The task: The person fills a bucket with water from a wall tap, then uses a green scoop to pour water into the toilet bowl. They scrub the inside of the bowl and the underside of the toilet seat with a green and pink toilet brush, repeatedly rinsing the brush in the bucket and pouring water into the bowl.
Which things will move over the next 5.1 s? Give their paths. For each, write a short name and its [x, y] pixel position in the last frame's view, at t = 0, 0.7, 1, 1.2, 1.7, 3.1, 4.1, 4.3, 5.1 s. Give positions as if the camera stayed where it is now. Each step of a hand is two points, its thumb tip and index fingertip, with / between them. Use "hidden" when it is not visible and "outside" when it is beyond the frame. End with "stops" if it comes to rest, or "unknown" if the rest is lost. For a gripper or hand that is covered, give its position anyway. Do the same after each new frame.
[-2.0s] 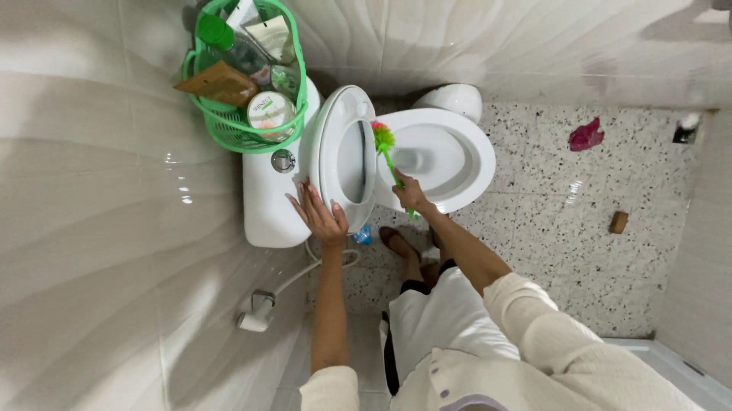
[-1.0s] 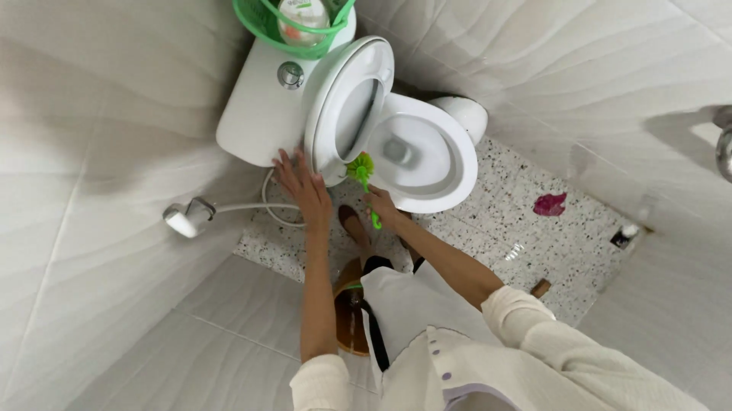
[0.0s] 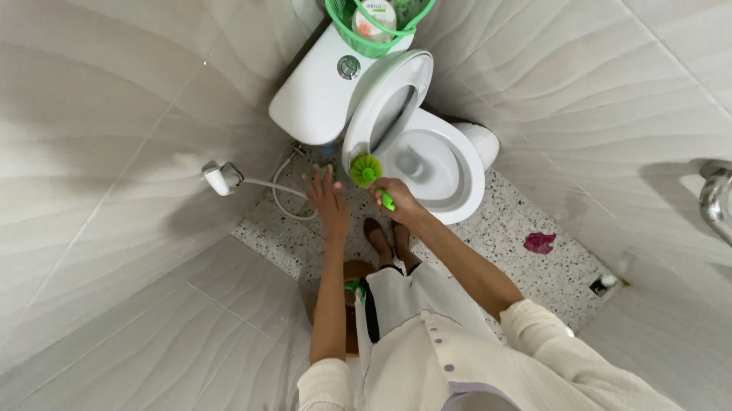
green and pink toilet brush: [373, 182] [403, 149] [401, 148] [422, 127] [400, 170] [436, 121] [517, 171] [484, 167] [465, 161]
white toilet seat: [391, 112] [391, 112] [391, 112] [391, 112] [391, 112] [395, 114] [433, 178] [466, 178] [466, 178]
left hand: [337, 186]/[329, 166] [370, 149]/[364, 126] [373, 146]/[362, 125] [373, 147]/[361, 125] [374, 143]/[363, 120] [364, 135]/[364, 99] [449, 259]/[449, 232] [441, 258]/[433, 235] [434, 243]/[416, 231]
right hand: [377, 185]/[374, 186] [397, 166]/[411, 139] [396, 171]/[407, 140] [406, 161]/[419, 131] [405, 198]/[413, 158] [431, 151]/[439, 122] [518, 201]/[523, 173] [491, 196]/[492, 170] [472, 194]/[467, 172]

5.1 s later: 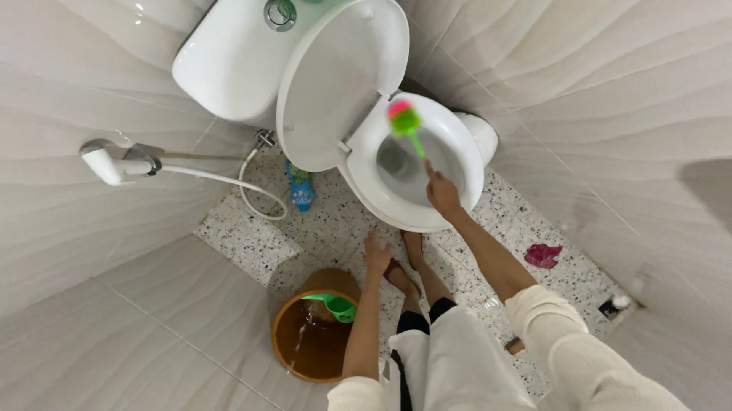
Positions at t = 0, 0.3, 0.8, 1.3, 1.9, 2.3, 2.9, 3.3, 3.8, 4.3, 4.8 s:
green and pink toilet brush: [419, 150] [416, 149] [394, 148] [450, 141] [462, 161] [469, 171] [454, 245] [473, 241] [423, 224] [387, 175] [398, 159]
left hand: [391, 243]/[373, 229] [383, 230]/[366, 217] [378, 226]/[363, 215] [379, 225]/[362, 215] [388, 237]/[374, 226] [387, 247]/[375, 236] [391, 252]/[377, 240] [390, 256]/[376, 243] [389, 256]/[375, 245] [383, 250]/[373, 241] [360, 232]/[346, 224]
right hand: [428, 187]/[421, 161] [427, 183]/[420, 158] [417, 179]/[412, 150] [452, 182]/[455, 152] [473, 204]/[470, 177] [479, 212]/[477, 184] [472, 280]/[472, 254] [468, 280]/[469, 254] [435, 259]/[430, 234] [412, 213]/[399, 188] [416, 200]/[407, 174]

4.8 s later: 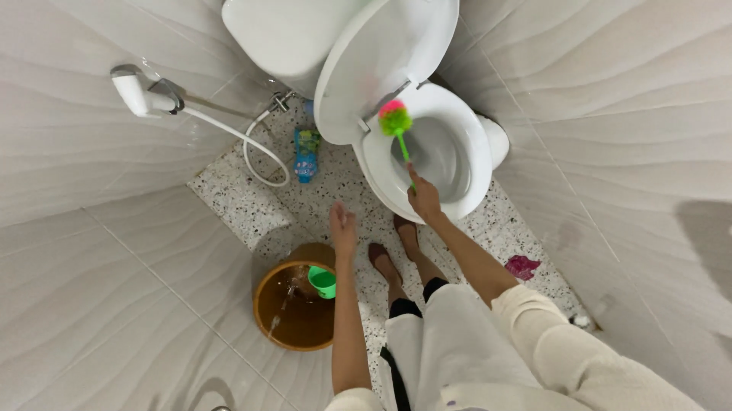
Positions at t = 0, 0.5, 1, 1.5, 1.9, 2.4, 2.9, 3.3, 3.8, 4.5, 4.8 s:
green and pink toilet brush: [404, 147] [388, 139] [419, 54] [412, 63] [401, 73] [366, 88] [409, 57] [405, 72] [386, 64] [391, 80] [353, 129]
left hand: [352, 211]/[340, 201] [326, 97]/[285, 68] [315, 73]/[292, 42] [313, 57]/[301, 40] [314, 54]/[310, 45] [317, 54]/[312, 48] [318, 61]/[310, 53] [312, 61]/[306, 52] [311, 58]/[311, 47] [306, 50]/[307, 41] [302, 47]/[305, 39]
right hand: [412, 192]/[409, 164] [411, 173]/[410, 144] [404, 97]/[428, 62] [398, 116]/[417, 74] [383, 114]/[404, 78] [360, 121]/[386, 79] [383, 91]/[407, 68] [382, 95]/[404, 80] [361, 114]/[389, 74] [367, 124]/[389, 92] [348, 165]/[365, 125]

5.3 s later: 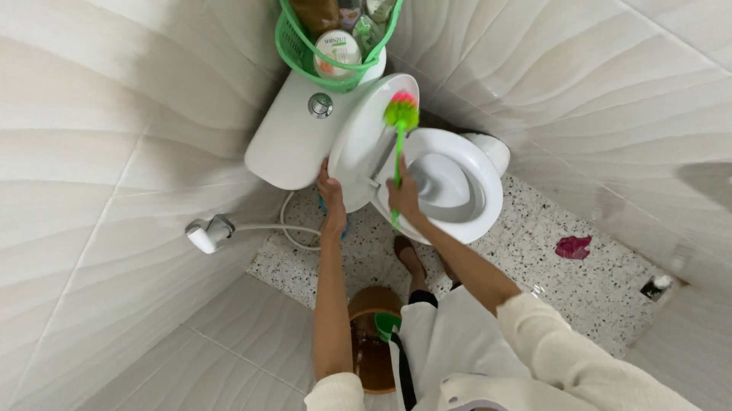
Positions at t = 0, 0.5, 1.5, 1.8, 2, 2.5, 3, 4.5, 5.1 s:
green and pink toilet brush: [399, 150] [401, 162] [377, 205] [386, 172] [385, 187] [396, 167] [378, 213] [406, 160] [385, 206]
left hand: [328, 181]/[324, 159] [326, 184]/[323, 159] [323, 188]/[322, 160] [323, 191]/[323, 163] [323, 192]/[323, 164] [321, 192]/[322, 162] [322, 190]/[323, 161] [328, 196]/[326, 168] [327, 196]/[327, 168]
right hand: [387, 189]/[400, 161] [389, 193]/[402, 170] [382, 226]/[388, 191] [389, 215]/[396, 179] [393, 235]/[392, 201] [394, 222]/[397, 183] [384, 238]/[386, 205] [394, 209]/[402, 177] [393, 235]/[396, 201]

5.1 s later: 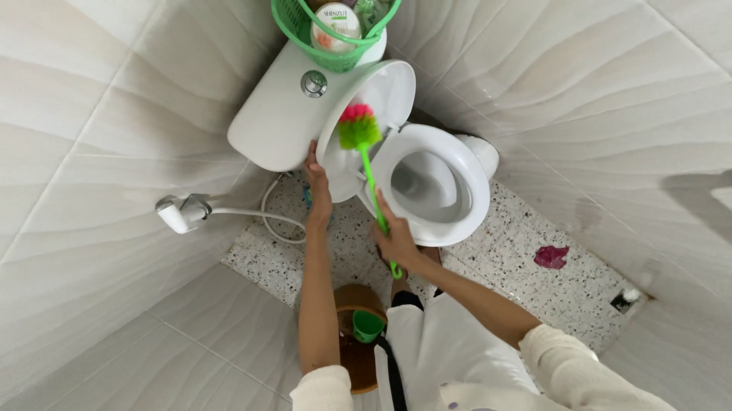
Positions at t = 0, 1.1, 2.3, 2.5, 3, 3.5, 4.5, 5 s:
green and pink toilet brush: [371, 180] [388, 155] [450, 169] [457, 165] [471, 165] [488, 197] [383, 240] [389, 247]
left hand: [309, 165]/[311, 139] [303, 168]/[301, 138] [308, 176]/[297, 148] [310, 181]/[298, 153] [323, 184]/[307, 155] [324, 178]/[308, 155] [319, 177]/[300, 149] [316, 180]/[298, 154]
right hand: [377, 212]/[383, 175] [383, 186]/[392, 160] [452, 207]/[451, 180] [468, 202]/[466, 175] [491, 203]/[485, 176] [500, 236]/[496, 210] [408, 268]/[393, 246] [414, 271]/[400, 250]

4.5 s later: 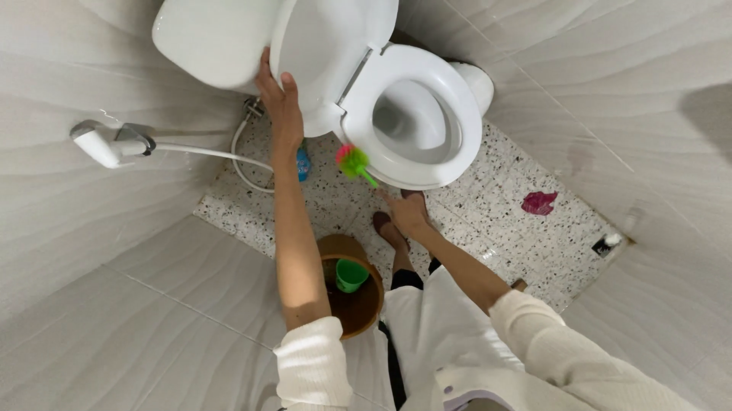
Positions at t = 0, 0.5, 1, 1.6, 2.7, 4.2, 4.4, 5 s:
green and pink toilet brush: [371, 179] [376, 186] [386, 170] [367, 126] [373, 142] [489, 138] [480, 122] [474, 150]
left hand: [287, 77]/[264, 48] [284, 82]/[261, 52] [333, 219]/[317, 209] [347, 256]/[345, 243] [341, 258]/[343, 243] [374, 253]/[370, 241] [390, 244]/[382, 233] [382, 229]/[379, 221]
right hand: [397, 211]/[381, 186] [404, 213]/[390, 189] [408, 176]/[386, 167] [387, 129]/[369, 118] [397, 143]/[369, 135] [506, 147]/[488, 139] [496, 140]/[486, 130] [478, 162]/[472, 143]

